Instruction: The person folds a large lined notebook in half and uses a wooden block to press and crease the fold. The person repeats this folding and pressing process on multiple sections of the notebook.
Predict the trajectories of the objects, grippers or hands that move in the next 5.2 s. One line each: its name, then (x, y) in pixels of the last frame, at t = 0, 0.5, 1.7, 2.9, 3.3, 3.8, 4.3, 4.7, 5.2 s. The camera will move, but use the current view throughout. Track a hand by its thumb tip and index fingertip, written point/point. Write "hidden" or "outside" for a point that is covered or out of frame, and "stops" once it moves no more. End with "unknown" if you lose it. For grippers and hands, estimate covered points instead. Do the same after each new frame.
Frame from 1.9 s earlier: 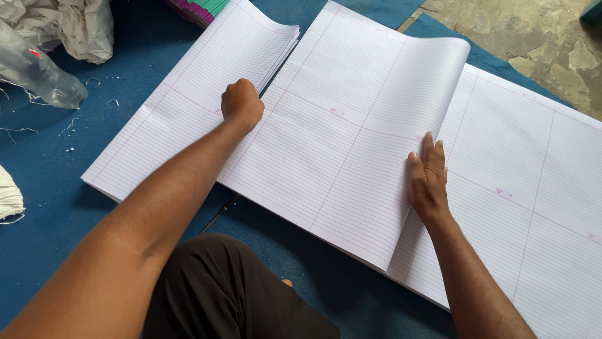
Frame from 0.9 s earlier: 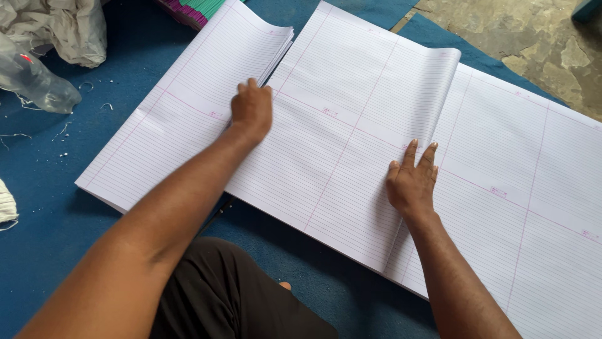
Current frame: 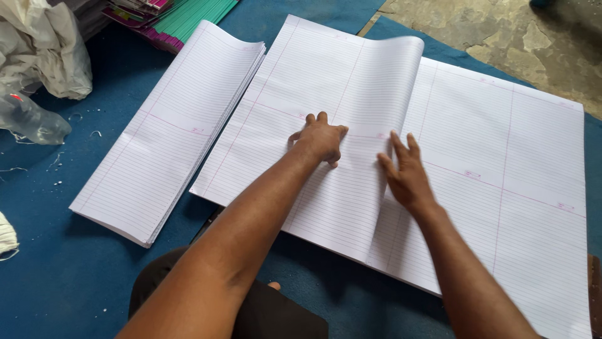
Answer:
dark wooden block: (594, 287) (594, 287) (558, 214) (398, 159) (412, 104) (424, 68) (424, 62) (420, 87) (406, 129)
right hand: (379, 155)/(394, 134) (496, 212)/(506, 202) (550, 219)/(551, 196) (395, 166)/(388, 149) (407, 113)/(406, 95) (421, 76)/(424, 57) (421, 73)/(428, 55) (415, 95)/(415, 77) (401, 137)/(397, 118)

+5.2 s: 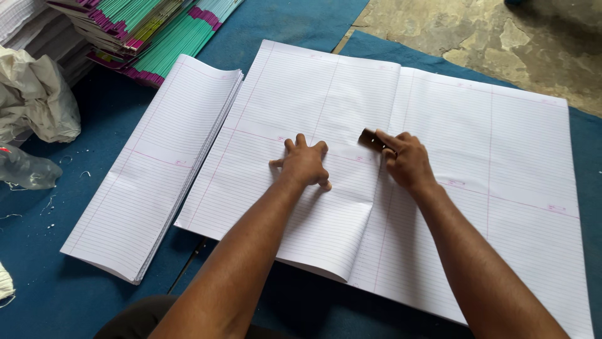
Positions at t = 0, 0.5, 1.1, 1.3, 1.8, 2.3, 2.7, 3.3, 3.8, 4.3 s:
bunch of large lined paper sheets: (299, 149) (298, 149) (296, 149) (296, 150) (294, 151) (295, 149) (296, 145) (305, 152) (351, 168) (349, 169)
dark wooden block: (384, 147) (370, 206) (366, 271) (366, 274) (430, 228) (479, 223) (491, 233) stops
left hand: (328, 189)/(325, 154) (329, 188)/(324, 156) (326, 191)/(324, 154) (326, 190)/(323, 154) (327, 191)/(325, 152) (329, 191)/(316, 151) (334, 187)/(316, 154) (318, 167)/(313, 151) (273, 160)/(264, 154) (276, 159)/(275, 155)
right hand: (384, 151)/(378, 133) (372, 210)/(359, 194) (372, 275)/(349, 262) (373, 277)/(348, 265) (429, 236)/(420, 213) (474, 226)/(477, 209) (385, 184)/(405, 177) (381, 168)/(381, 179) (430, 186)/(429, 196) (406, 172)/(417, 176)

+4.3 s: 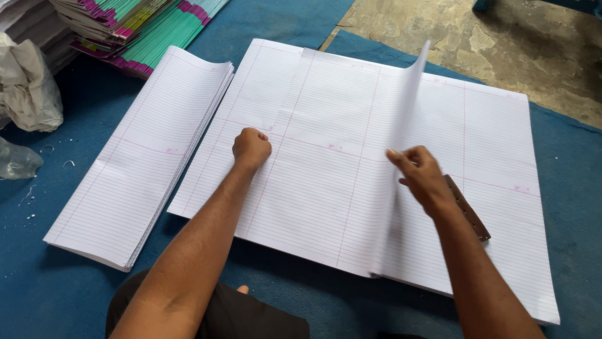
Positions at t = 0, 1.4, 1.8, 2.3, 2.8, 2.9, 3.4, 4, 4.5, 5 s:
bunch of large lined paper sheets: (339, 155) (315, 144) stops
left hand: (268, 148)/(266, 145) (278, 152)/(271, 146) (270, 147)/(269, 144) (270, 151)/(268, 145) (270, 149)/(269, 145) (274, 148)/(270, 146) (270, 147)/(269, 147) (290, 157)/(287, 148) (293, 174)/(301, 137) (292, 176)/(303, 136)
right hand: (392, 154)/(401, 159) (308, 162)/(334, 135) (306, 164)/(333, 135) (303, 168)/(329, 137) (301, 169)/(327, 139) (301, 170)/(327, 139) (299, 170)/(324, 142) (303, 167)/(323, 141) (390, 169)/(397, 153) (452, 213)/(467, 204)

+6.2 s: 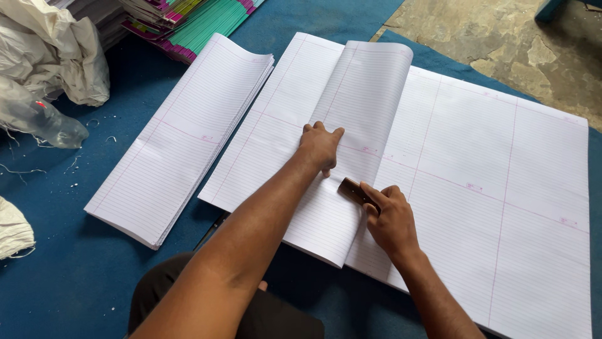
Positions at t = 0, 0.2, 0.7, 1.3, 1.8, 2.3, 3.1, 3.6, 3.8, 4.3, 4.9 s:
dark wooden block: (365, 198) (367, 189) (383, 138) (400, 88) (409, 68) (413, 68) (398, 114) (386, 159) (382, 177) (370, 228) (363, 268)
left hand: (325, 174)/(340, 129) (324, 174)/(343, 126) (319, 173)/(340, 128) (319, 168)/(339, 127) (318, 166)/(339, 129) (317, 161)/(342, 131) (323, 172)/(341, 126) (327, 176)/(326, 129) (327, 174)/(325, 132) stops
right hand: (366, 206)/(364, 184) (368, 198)/(368, 177) (384, 149)/(385, 131) (399, 100)/(403, 81) (408, 79)/(413, 62) (411, 80)/(418, 62) (394, 127)/(394, 108) (385, 166)/(381, 147) (379, 184)/(376, 165) (369, 233)/(360, 214) (365, 271)/(346, 252)

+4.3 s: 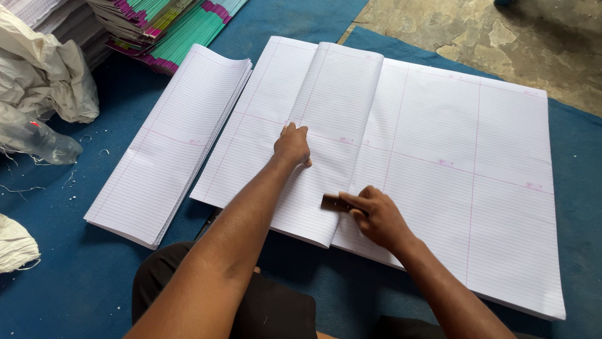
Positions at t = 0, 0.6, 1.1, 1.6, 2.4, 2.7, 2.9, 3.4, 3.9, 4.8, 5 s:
bunch of large lined paper sheets: (327, 139) (328, 140) (324, 140) (325, 138) (318, 139) (315, 137) (319, 137) (354, 123) (336, 137) (228, 121) (198, 123)
dark wooden block: (347, 205) (343, 241) (379, 206) (518, 208) (575, 255) (579, 264) stops
left hand: (307, 165)/(304, 127) (307, 165)/(304, 128) (306, 161)/(305, 130) (305, 154)/(311, 131) (351, 167)/(341, 135) (341, 157)/(337, 133) (341, 142)/(337, 132) (346, 98)/(351, 92) (307, 132)/(301, 133) (194, 114)/(190, 106) (162, 117)/(158, 107)
right hand: (351, 213)/(341, 197) (350, 247)/(331, 232) (381, 215)/(373, 196) (511, 217)/(524, 197) (573, 249)/(593, 239) (525, 228)/(546, 213) (470, 202)/(491, 184) (379, 153)/(371, 176) (358, 167)/(370, 162) (224, 152)/(241, 144) (191, 156)/(209, 146)

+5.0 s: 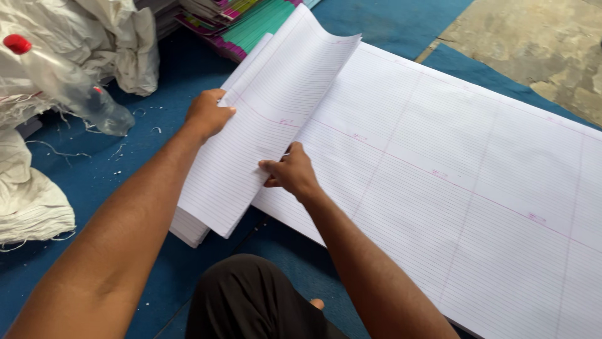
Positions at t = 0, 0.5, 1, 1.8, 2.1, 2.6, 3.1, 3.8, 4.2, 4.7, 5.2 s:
bunch of large lined paper sheets: (265, 121) (233, 133) (236, 133) (230, 134) stops
left hand: (234, 110)/(231, 99) (201, 126)/(197, 118) (204, 130)/(192, 117) (211, 117)/(202, 101) (281, 135)/(276, 121) (358, 212)/(348, 190) (407, 235)/(401, 217) (527, 305)/(526, 296) (580, 332)/(579, 328) outside/(582, 335) (587, 338)/(582, 334)
right hand: (263, 160)/(281, 152) (226, 169)/(246, 162) (220, 175)/(255, 167) (238, 152)/(263, 144) (291, 175)/(309, 161) (377, 240)/(380, 218) (490, 287)/(501, 267) outside outside outside outside

